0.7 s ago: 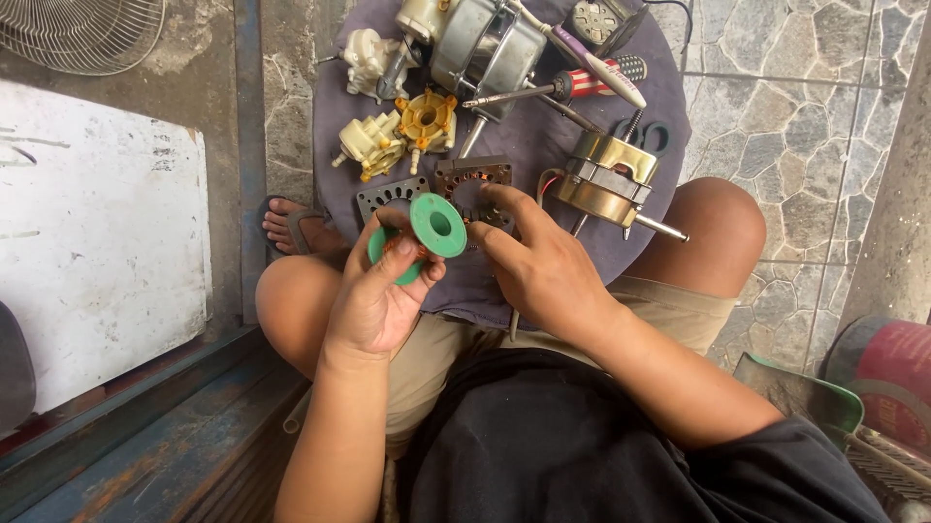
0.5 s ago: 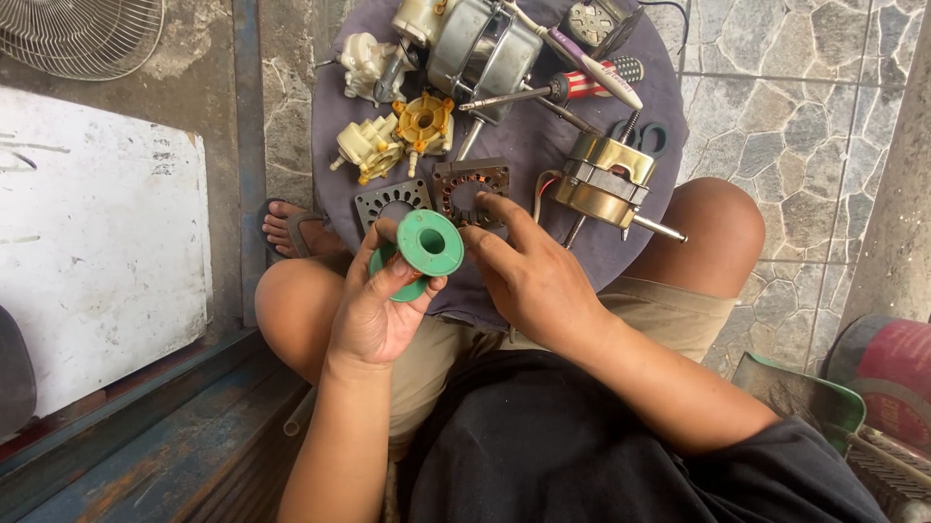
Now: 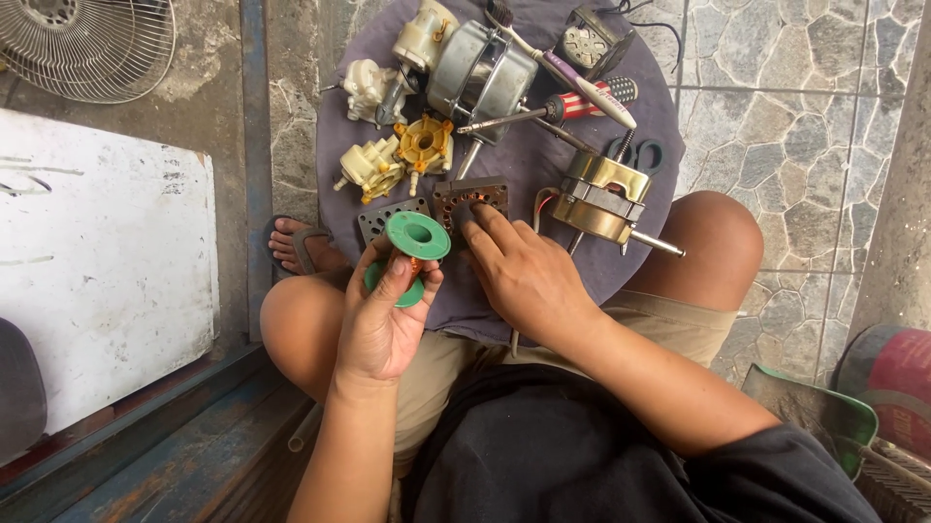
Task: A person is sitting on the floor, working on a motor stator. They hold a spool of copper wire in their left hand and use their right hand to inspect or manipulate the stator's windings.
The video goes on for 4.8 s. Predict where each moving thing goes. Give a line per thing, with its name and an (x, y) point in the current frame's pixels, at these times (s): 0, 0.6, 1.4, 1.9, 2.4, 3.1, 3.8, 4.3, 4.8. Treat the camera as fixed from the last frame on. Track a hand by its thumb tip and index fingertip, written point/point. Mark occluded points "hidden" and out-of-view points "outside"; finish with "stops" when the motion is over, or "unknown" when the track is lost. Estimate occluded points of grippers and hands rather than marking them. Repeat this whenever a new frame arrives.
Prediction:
green spool of copper wire: (407, 257) (445, 298) (412, 254) (396, 249) (377, 248) (347, 249) (332, 243) (324, 243) (323, 244)
left hand: (404, 260)/(405, 239) (460, 283)/(454, 283) (395, 250)/(406, 233) (376, 248)/(381, 233) (364, 247)/(361, 231) (334, 250)/(330, 240) (323, 242)/(310, 223) (313, 243)/(301, 230) (308, 243)/(298, 227)
right hand: (471, 245)/(469, 224) (476, 237)/(460, 234) (485, 250)/(479, 244) (484, 243)/(482, 238) (474, 239)/(473, 237) (475, 260)/(476, 255) (465, 270)/(464, 262) (474, 257)/(476, 253) (473, 246)/(482, 247)

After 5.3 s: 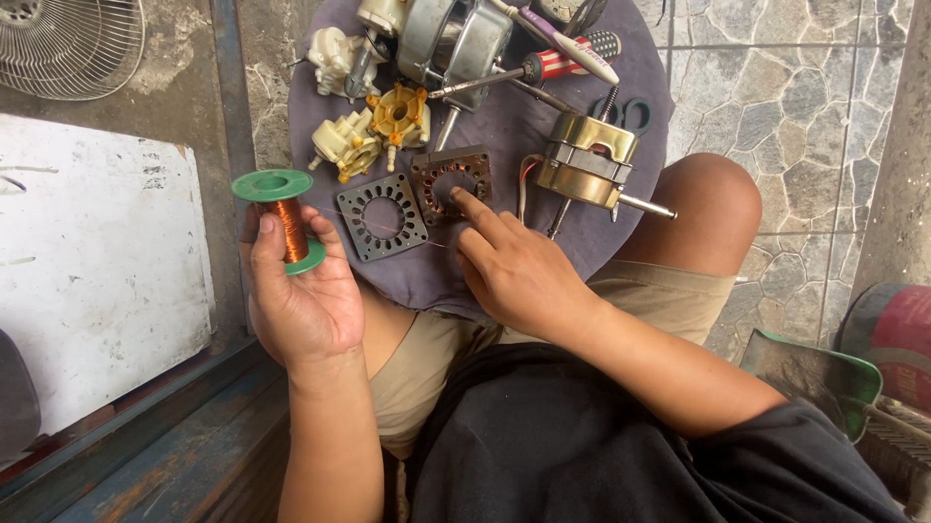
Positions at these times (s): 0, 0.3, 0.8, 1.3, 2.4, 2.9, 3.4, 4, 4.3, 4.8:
green spool of copper wire: (282, 224) (274, 229) (423, 301) (385, 232) (385, 243) (363, 238) (342, 239) (330, 239) (391, 247) (380, 249)
left hand: (265, 224)/(257, 211) (269, 225)/(250, 221) (442, 305)/(433, 293) (416, 227)/(379, 215) (374, 236)/(378, 218) (351, 234)/(346, 210) (345, 237)/(319, 217) (334, 238)/(306, 219) (411, 236)/(405, 233) (369, 247)/(376, 213)
right hand: (463, 247)/(472, 248) (456, 250)/(461, 245) (448, 199)/(444, 191) (461, 241)/(443, 238) (460, 235)/(445, 222) (456, 235)/(456, 229) (452, 228)/(447, 223) (448, 243)/(451, 237) (452, 242)/(445, 242) (444, 239)/(432, 220)

